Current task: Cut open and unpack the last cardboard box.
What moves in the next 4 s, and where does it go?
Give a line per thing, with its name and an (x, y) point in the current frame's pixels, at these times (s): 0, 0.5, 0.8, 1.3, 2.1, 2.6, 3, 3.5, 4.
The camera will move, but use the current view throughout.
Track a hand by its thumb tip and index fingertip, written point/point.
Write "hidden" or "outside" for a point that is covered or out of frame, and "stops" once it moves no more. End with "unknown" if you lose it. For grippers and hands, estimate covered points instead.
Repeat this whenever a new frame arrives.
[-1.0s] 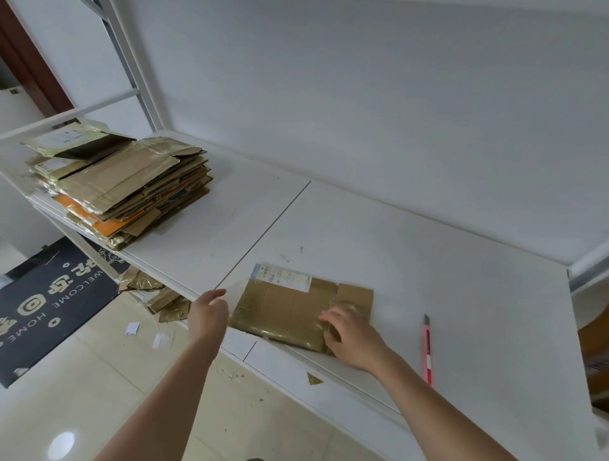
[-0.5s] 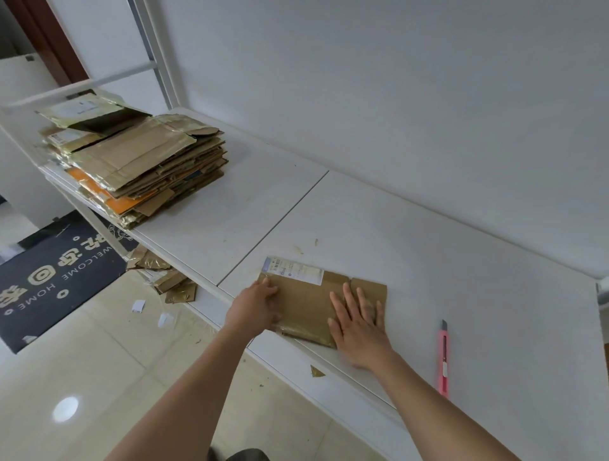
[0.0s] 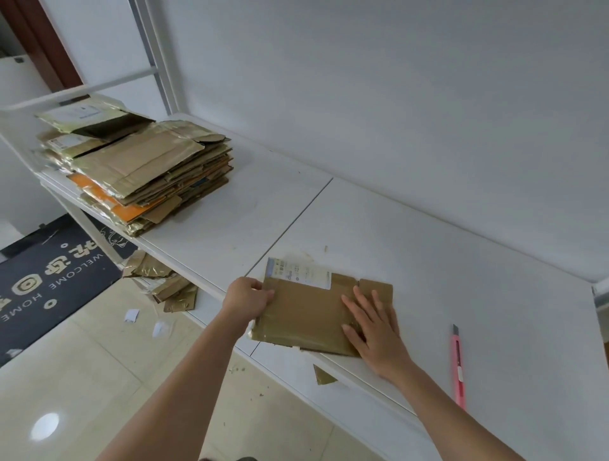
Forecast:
flattened brown cardboard box with white label: (322, 309) (223, 204) (138, 181) (127, 135) (143, 151) (143, 149) (143, 150) (136, 146) (140, 151)
left hand: (268, 290)/(268, 295) (167, 233)/(163, 239) (81, 212)/(80, 220) (68, 157)/(68, 143) (120, 176)/(137, 150) (121, 176)/(132, 143) (114, 173)/(130, 150) (104, 163)/(114, 137) (110, 176)/(114, 153)
right hand: (345, 322)/(346, 291) (234, 228)/(268, 199) (159, 195)/(186, 173) (151, 142)/(175, 129) (157, 156)/(184, 145) (147, 165)/(194, 173) (153, 169)/(195, 171) (145, 168)/(185, 166) (143, 171)/(183, 172)

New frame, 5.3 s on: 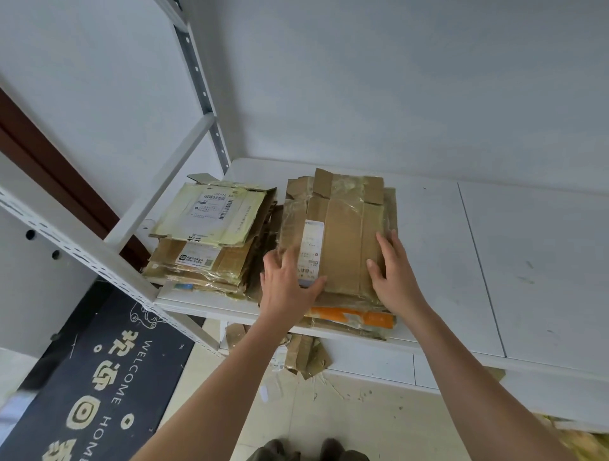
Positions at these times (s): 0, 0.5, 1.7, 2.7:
flattened pale yellow box with shipping label: (213, 211) (213, 211) (221, 233) (230, 239)
left hand: (325, 275)/(295, 246) (324, 256)/(298, 224) (211, 248)/(193, 234) (213, 270)/(216, 217)
right hand: (367, 259)/(377, 232) (372, 264)/(367, 235) (239, 262)/(237, 243) (241, 271)/(246, 226)

